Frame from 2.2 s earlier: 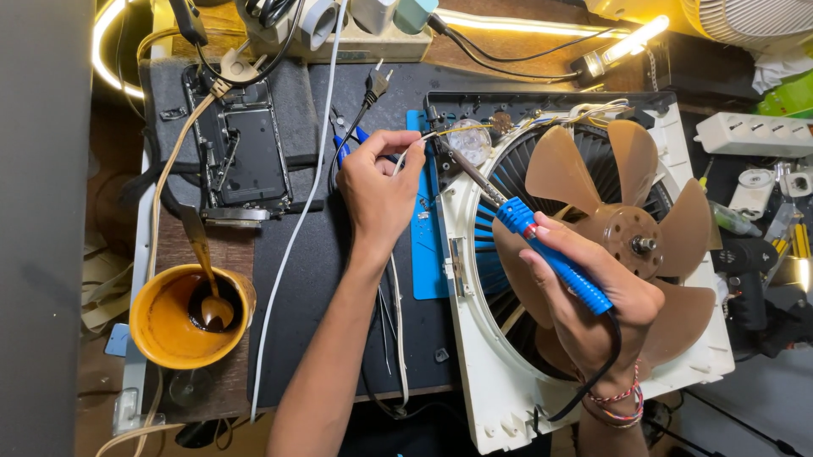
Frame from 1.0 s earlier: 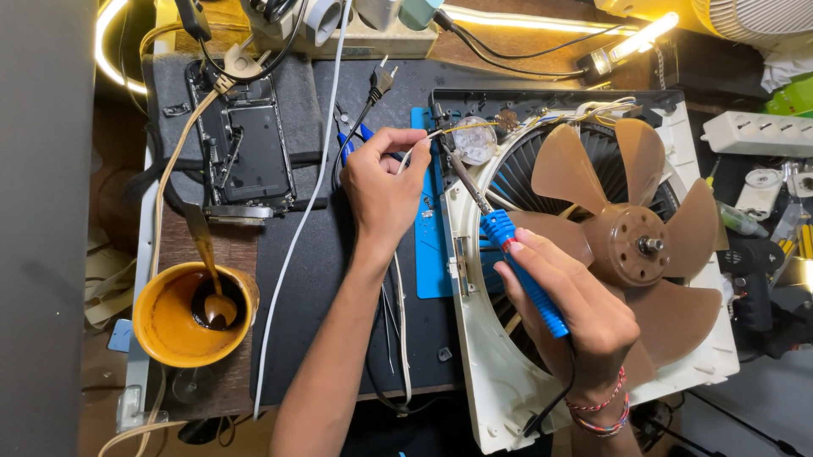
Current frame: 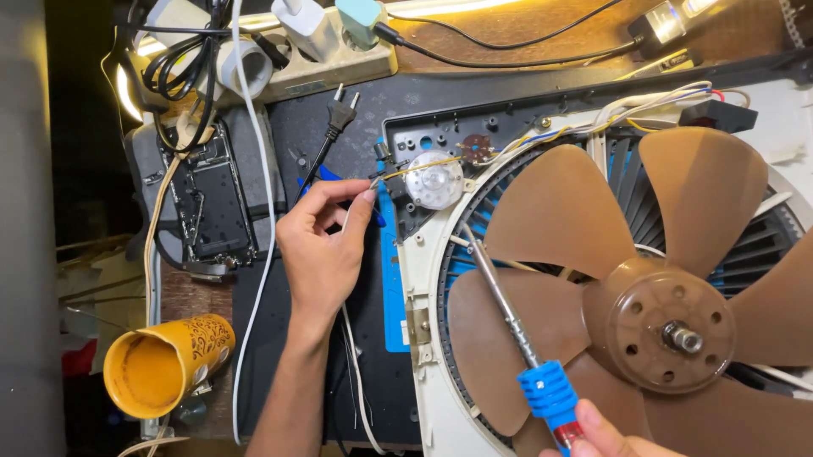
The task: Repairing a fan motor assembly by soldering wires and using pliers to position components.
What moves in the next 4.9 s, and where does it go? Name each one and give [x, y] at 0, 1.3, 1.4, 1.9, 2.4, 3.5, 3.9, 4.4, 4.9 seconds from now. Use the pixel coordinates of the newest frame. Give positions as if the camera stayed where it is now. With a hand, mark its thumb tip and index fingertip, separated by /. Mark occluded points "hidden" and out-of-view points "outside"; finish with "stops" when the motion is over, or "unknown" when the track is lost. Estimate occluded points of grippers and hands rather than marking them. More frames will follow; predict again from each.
blue-handled soldering iron: [547, 391] [514, 377] [516, 373] [499, 364] [500, 362] [413, 337] [400, 326] [390, 322] [394, 321]
white electrical wire: [351, 213] [346, 220] [342, 224] [333, 228] [331, 227] [327, 237] [325, 235] stops
left hand: [366, 193]/[368, 186] [366, 196]/[368, 193] [364, 198]/[366, 194] [353, 206]/[355, 203] [353, 204]/[353, 199] [339, 220]/[336, 202] [339, 220]/[333, 203] [333, 220]/[327, 205] [331, 220]/[326, 205]
right hand: [591, 382]/[577, 326] [600, 440]/[552, 407] [523, 400]/[464, 351] [511, 416]/[525, 382] [510, 414]/[526, 384] [418, 376]/[433, 356] [411, 368]/[420, 342] [399, 362]/[411, 345] [406, 364]/[413, 338]

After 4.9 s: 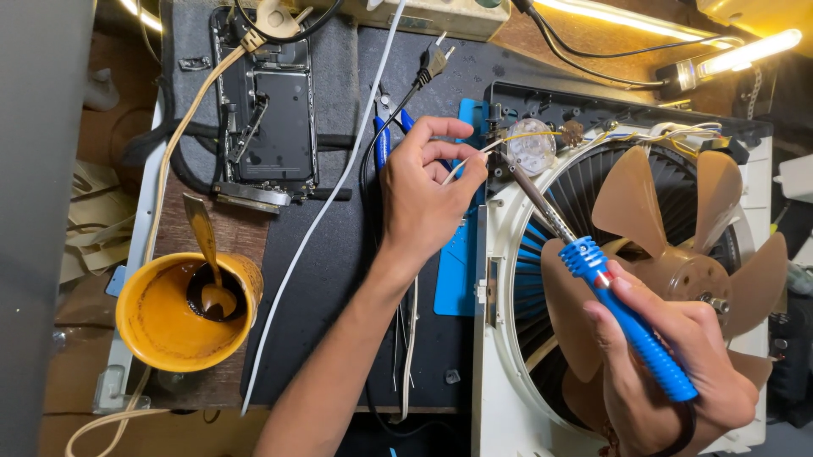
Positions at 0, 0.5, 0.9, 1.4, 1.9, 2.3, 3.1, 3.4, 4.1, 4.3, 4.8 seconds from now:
blue-handled soldering iron: [583, 259] [584, 262] [584, 263] [589, 262] [592, 255] [593, 252] [586, 255] [581, 260] [570, 271] stops
right hand: [594, 300]/[619, 273] [601, 303]/[625, 275] [598, 297]/[621, 275] [594, 296]/[622, 278] [611, 286]/[633, 265] [610, 282]/[641, 268] [612, 283]/[640, 273] [599, 297]/[609, 283] [585, 317]/[594, 302] [588, 320]/[594, 301] [585, 312]/[603, 297]

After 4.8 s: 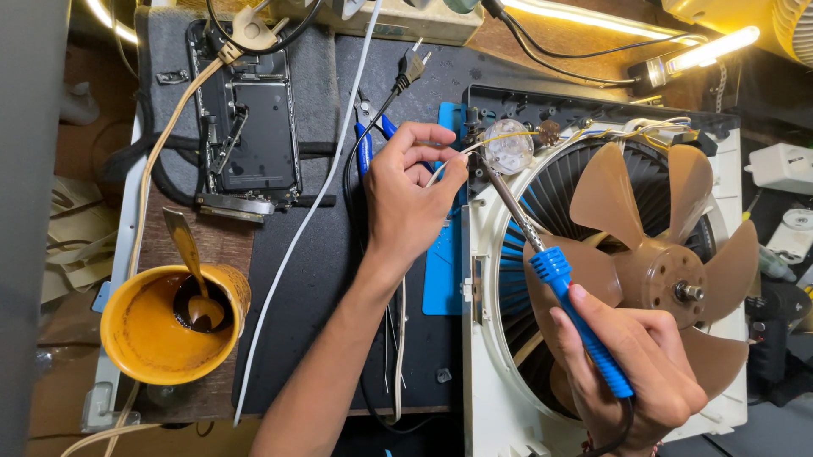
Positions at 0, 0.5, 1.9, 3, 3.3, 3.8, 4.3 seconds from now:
blue-handled soldering iron: [550, 267] [550, 261] [550, 262] [567, 295] [562, 297] stops
left hand: [458, 160]/[453, 146] [457, 160]/[452, 147] [461, 151]/[458, 143] [469, 159]/[470, 156] [468, 158]/[468, 156] [466, 159]/[465, 160] [465, 158]/[464, 165]
right hand: [563, 304]/[579, 288] [562, 297]/[584, 282] [563, 299]/[574, 288] [576, 336]/[574, 321] [604, 352]/[566, 318] [598, 361]/[550, 328] [577, 353]/[560, 328]

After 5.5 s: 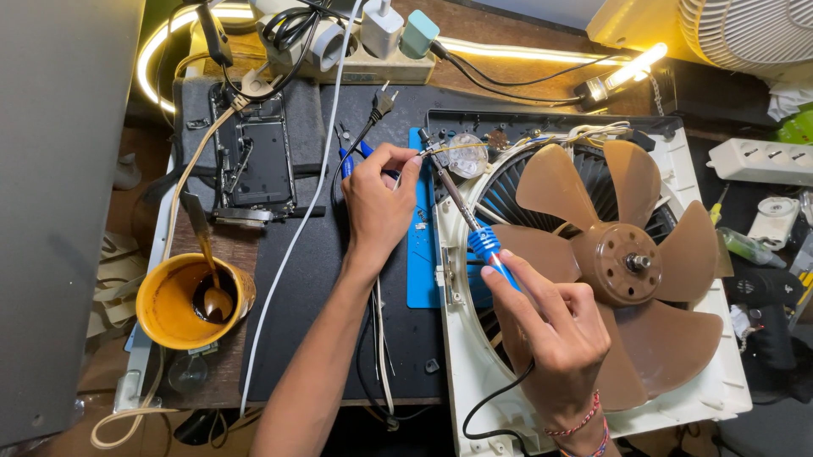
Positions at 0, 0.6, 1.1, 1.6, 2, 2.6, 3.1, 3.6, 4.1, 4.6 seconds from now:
right hand: [503, 287]/[487, 271] [505, 279]/[488, 269] [498, 277]/[496, 264] [495, 279]/[493, 265] [494, 279]/[495, 264] [498, 281]/[495, 264] [497, 282]/[499, 267] [495, 281]/[500, 265] stops

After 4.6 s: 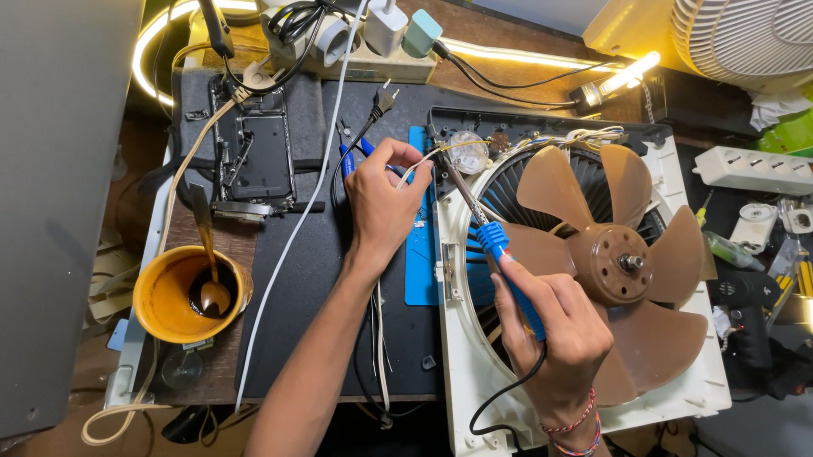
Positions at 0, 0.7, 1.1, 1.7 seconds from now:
blue-handled soldering iron: [492, 237] [511, 237] [505, 240] [513, 241]
white electrical wire: [406, 175] [409, 176] [406, 174] [426, 187]
left hand: [427, 164]/[418, 166] [425, 161]/[421, 165] [423, 158]/[424, 160] [427, 177]/[438, 179]
right hand: [498, 275]/[503, 257] [518, 275]/[524, 258] [516, 278]/[531, 259] [524, 278]/[538, 259]

